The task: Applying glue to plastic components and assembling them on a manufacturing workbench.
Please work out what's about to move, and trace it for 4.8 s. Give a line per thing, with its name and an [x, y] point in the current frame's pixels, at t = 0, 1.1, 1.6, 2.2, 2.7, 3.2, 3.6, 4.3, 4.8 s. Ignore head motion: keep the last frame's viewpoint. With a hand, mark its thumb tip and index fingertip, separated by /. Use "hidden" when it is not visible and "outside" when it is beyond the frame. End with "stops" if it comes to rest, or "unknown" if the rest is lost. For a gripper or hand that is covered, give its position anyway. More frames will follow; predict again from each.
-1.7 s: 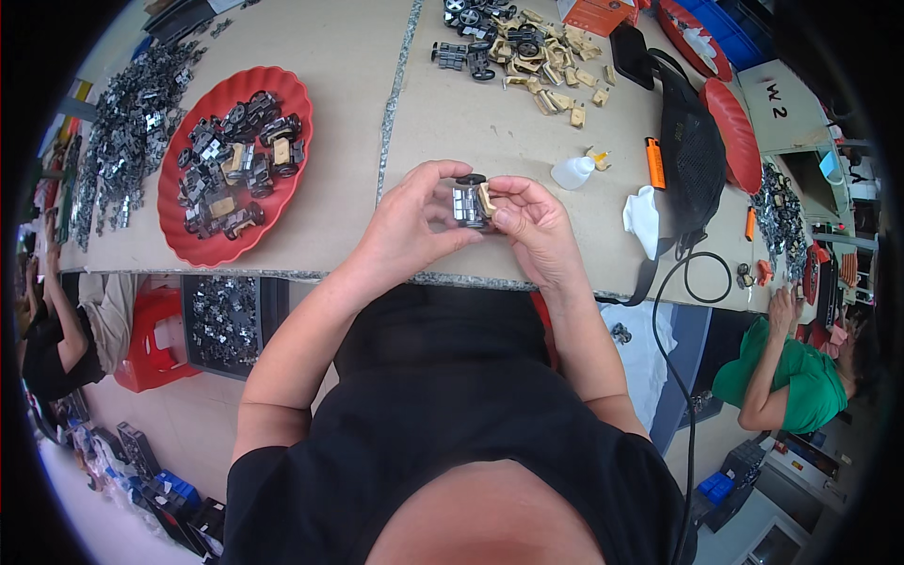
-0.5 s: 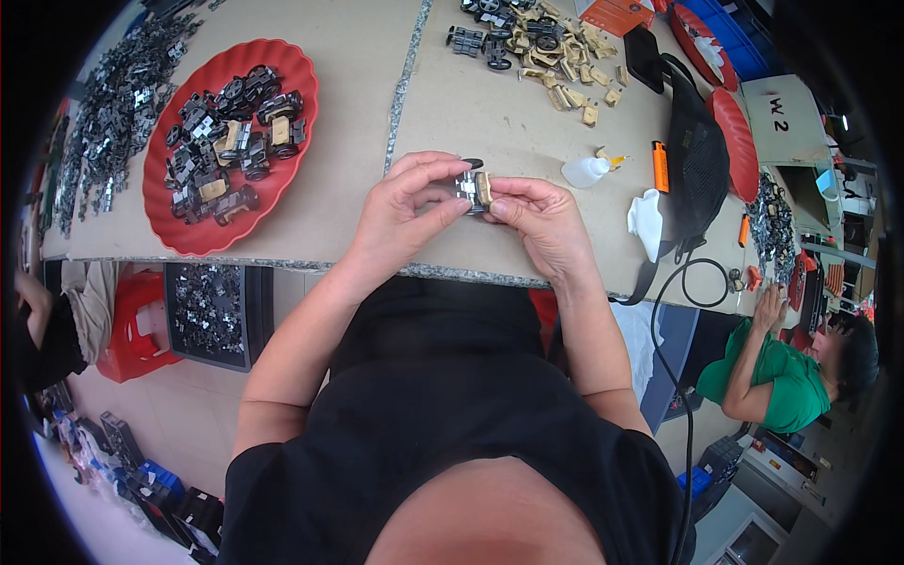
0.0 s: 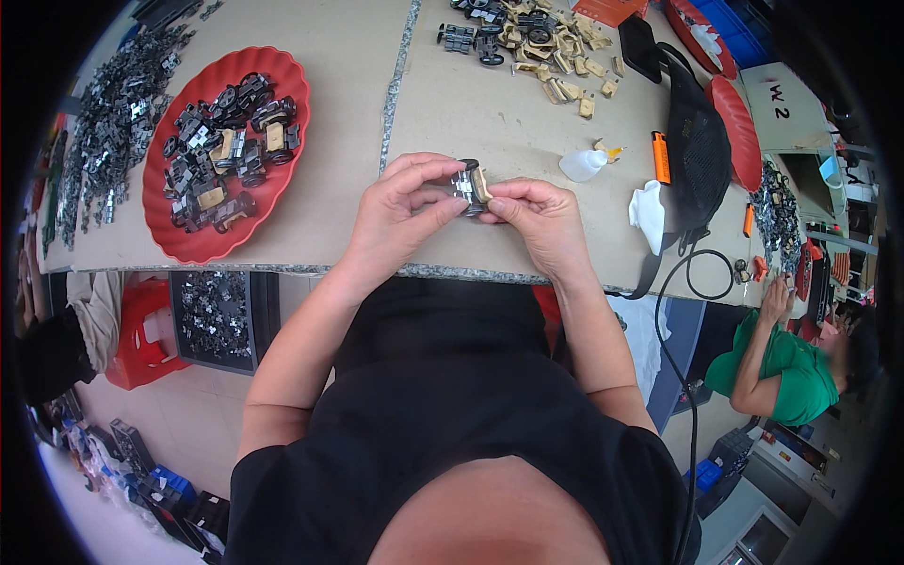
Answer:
grey toy car chassis with black wheels: [465, 188] [466, 195] [464, 191] [462, 188] [461, 186] [464, 188] [466, 190] [465, 195] [459, 205]
left hand: [459, 203]/[464, 166] [460, 209]/[466, 173] [459, 204]/[466, 169] [456, 201]/[461, 165] [453, 197]/[459, 163] [455, 199]/[462, 164] [458, 201]/[464, 168] [456, 209]/[455, 186] [455, 222]/[459, 180]
right hand: [493, 203]/[485, 189] [494, 211]/[485, 192] [487, 205]/[476, 181] [489, 202]/[479, 194] [485, 204]/[476, 192] [488, 202]/[479, 195] [490, 201]/[479, 190] [466, 228]/[466, 188] [473, 228]/[468, 194]

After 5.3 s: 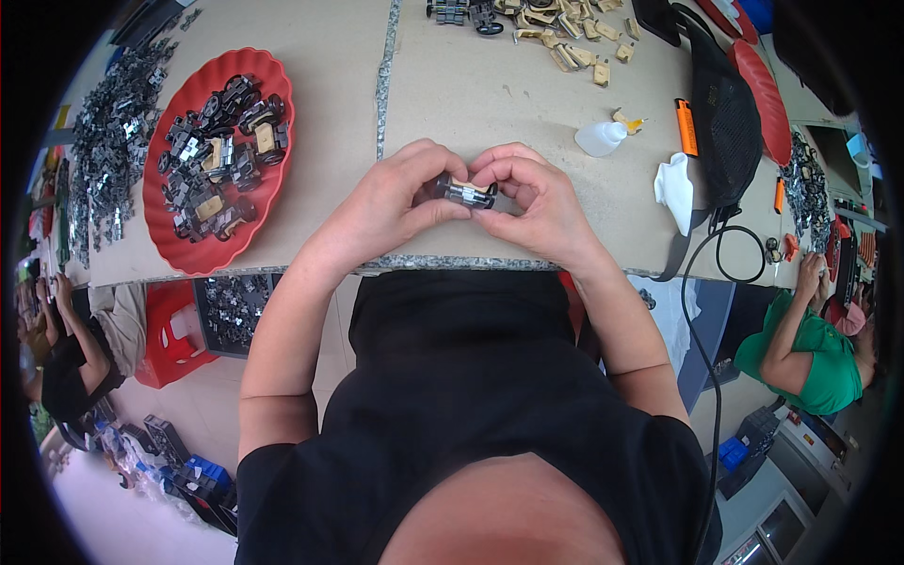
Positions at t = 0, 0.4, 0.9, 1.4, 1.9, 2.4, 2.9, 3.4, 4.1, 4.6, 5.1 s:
left hand: [461, 209]/[461, 177] [466, 219]/[462, 188] [447, 191]/[445, 159] [464, 212]/[464, 162] [457, 210]/[464, 171] [456, 207]/[469, 170] [456, 200]/[460, 162] [452, 196]/[456, 156] [453, 197]/[457, 157] [453, 201]/[451, 170] [457, 206]/[450, 156]
right hand: [479, 213]/[473, 182] [483, 221]/[478, 192] [491, 204]/[473, 179] [489, 189]/[477, 178] [479, 196]/[467, 183] [480, 195]/[465, 182] [480, 186]/[469, 176] [478, 180]/[469, 173] [478, 181]/[468, 170] [463, 219]/[461, 175] [479, 197]/[468, 178]

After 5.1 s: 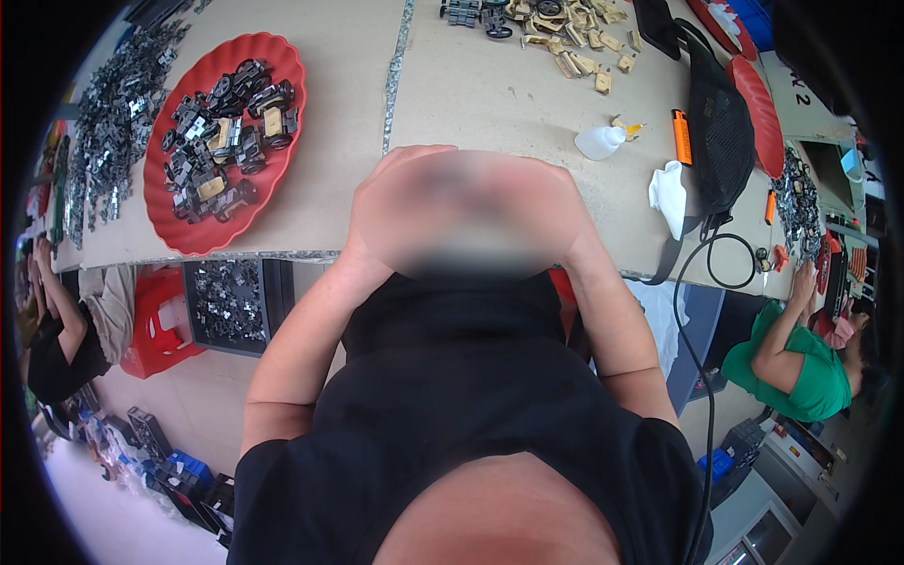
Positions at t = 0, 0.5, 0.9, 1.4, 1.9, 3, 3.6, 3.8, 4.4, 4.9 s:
grey toy car chassis with black wheels: [459, 182] [459, 182] [425, 149] [391, 154] stops
beige plastic toy seat: [470, 175] [469, 173] [495, 163] [497, 172] [499, 192] [519, 260] [345, 326] [342, 324] [355, 313] [356, 312]
white glue bottle with yellow nozzle: [602, 141] [602, 141] [602, 141] [602, 141] [602, 141] [497, 208] [305, 318] [307, 316] [322, 303] [323, 302]
orange lighter: [681, 137] [681, 137] [681, 137] [681, 137] [681, 137] [673, 121] [360, 304] [339, 269] [333, 257] hidden
left hand: [459, 199]/[455, 150] [459, 199]/[457, 157] [416, 167]/[413, 129] [362, 162]/[371, 117] [485, 202]/[492, 176] [501, 274]/[515, 243] [344, 339]/[341, 320] [342, 335]/[338, 319] [354, 322]/[353, 309] [355, 322]/[355, 310]
right hand: [481, 192]/[470, 173] [481, 182]/[471, 176] [519, 159]/[495, 154] [520, 168]/[496, 164] [534, 184]/[513, 179] [672, 136]/[677, 136] [344, 289]/[356, 304] [315, 261]/[353, 274] [320, 255]/[342, 247] [324, 258]/[343, 245]

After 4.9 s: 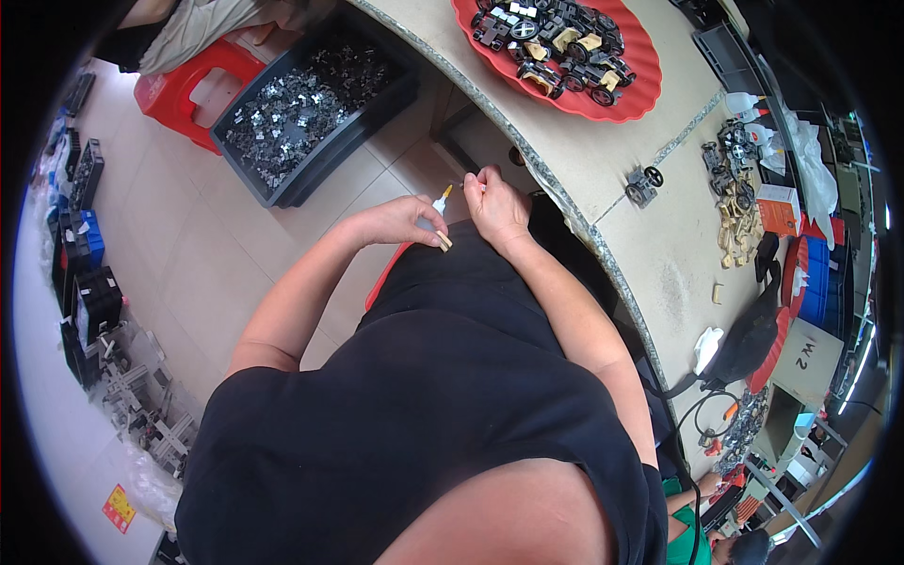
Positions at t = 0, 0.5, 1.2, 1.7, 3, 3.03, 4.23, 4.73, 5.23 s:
beige plastic toy seat: [444, 240] [445, 241] [445, 240] [445, 241] [447, 247] [447, 247] [445, 242] [418, 224] [579, 309]
white glue bottle with yellow nozzle: [438, 206] [440, 206] [442, 205] [442, 206] [444, 212] [444, 212] [442, 207] [426, 190] [626, 282]
orange lighter: hidden hidden hidden hidden hidden hidden hidden [504, 248] [731, 309]
left hand: [437, 248]/[442, 238] [438, 247]/[445, 239] [437, 248]/[445, 239] [437, 248]/[445, 238] [439, 253]/[447, 244] [439, 254]/[447, 245] [437, 249]/[447, 239] [407, 232]/[420, 219] [562, 311]/[588, 303]
right hand: [468, 178]/[482, 184] [470, 178]/[483, 186] [470, 178]/[482, 189] [468, 178]/[482, 189] [468, 183]/[482, 195] [468, 184]/[481, 196] [470, 174]/[483, 185] [501, 269]/[495, 252] [726, 310]/[732, 310]

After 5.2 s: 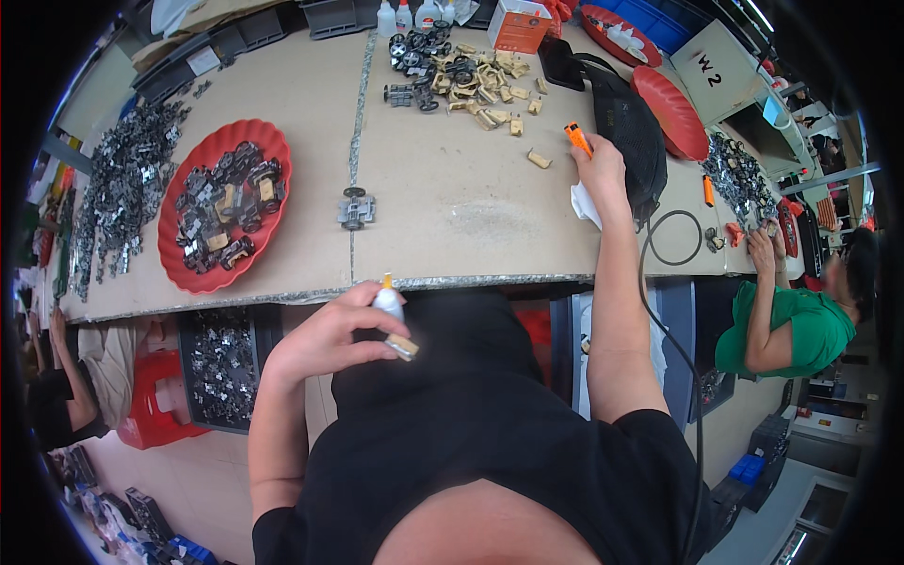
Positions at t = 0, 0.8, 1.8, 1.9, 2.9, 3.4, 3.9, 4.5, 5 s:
beige plastic toy seat: [401, 346] [508, 300] [446, 267] [438, 261] [435, 249] [438, 250] [432, 247] [433, 241] [434, 236]
white glue bottle with yellow nozzle: [388, 302] [505, 253] [432, 222] [422, 219] [418, 212] [420, 215] [413, 211] [414, 204] [416, 201]
white tissue: [585, 203] [524, 217] [582, 190] stops
bunch of grey wheeled toy chassis: [418, 61] [418, 61] [418, 61] [418, 61] [411, 60] [384, 95] [377, 117] stops
bunch of beige plastic toy seats: [487, 85] [487, 85] [487, 85] [487, 85] [487, 85] [487, 85] [487, 85] [480, 124] [478, 119]
grey toy car chassis with black wheels: hidden hidden hidden hidden hidden [412, 126] [428, 164] stops
left hand: [392, 361]/[403, 335] [494, 312]/[512, 291] [441, 288]/[451, 265] [432, 280]/[441, 257] [425, 262]/[432, 240] [431, 266]/[437, 242] [423, 261]/[431, 238] [428, 256]/[434, 234] [425, 248]/[432, 226]
right hand: [576, 151]/[586, 141] [544, 207]/[527, 197] [594, 165]/[608, 150] [589, 155]/[603, 139] [430, 35]/[441, 27] [397, 90]/[396, 79] [340, 117]/[332, 107] [478, 75]/[482, 70] [508, 110]/[523, 99]

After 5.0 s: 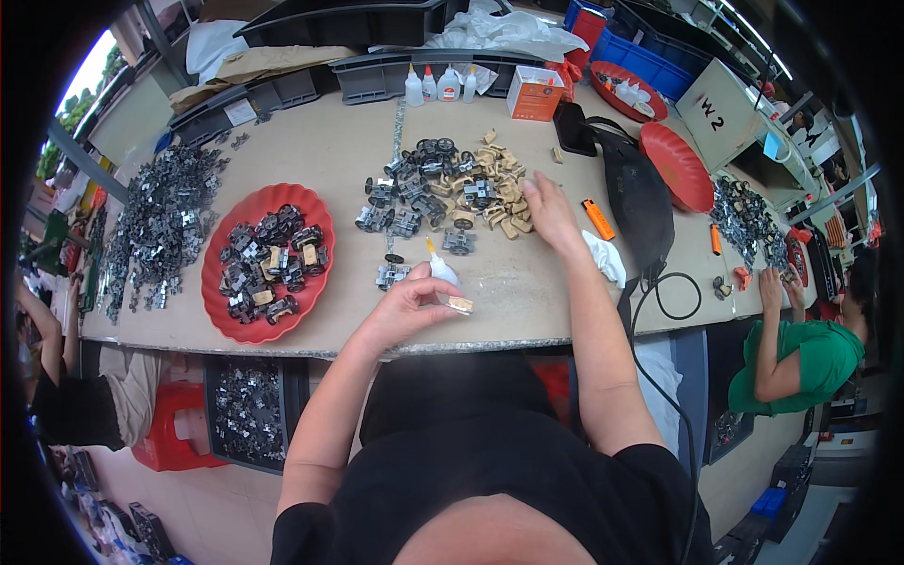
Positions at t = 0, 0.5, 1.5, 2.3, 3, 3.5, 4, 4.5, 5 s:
beige plastic toy seat: [460, 305] [478, 307] [455, 282] [454, 287] [457, 287] [457, 288] [454, 287] [454, 285] [464, 290]
white glue bottle with yellow nozzle: [444, 273] [461, 271] [523, 264] [516, 269] [513, 275] [511, 276] [513, 276] [537, 251] [543, 253]
left hand: [453, 316]/[458, 296] [472, 319]/[477, 299] [451, 291]/[449, 272] [452, 294]/[455, 272] [453, 296]/[456, 273] [455, 297]/[456, 273] [451, 296]/[454, 274] [449, 293]/[451, 274] [455, 297]/[460, 279]
right hand: [524, 182]/[537, 169] [466, 262]/[451, 255] [526, 265]/[518, 251] [515, 268]/[513, 255] [506, 276]/[510, 261] [501, 280]/[507, 265] [501, 281]/[509, 265] [529, 256]/[539, 240] [535, 259]/[550, 241]

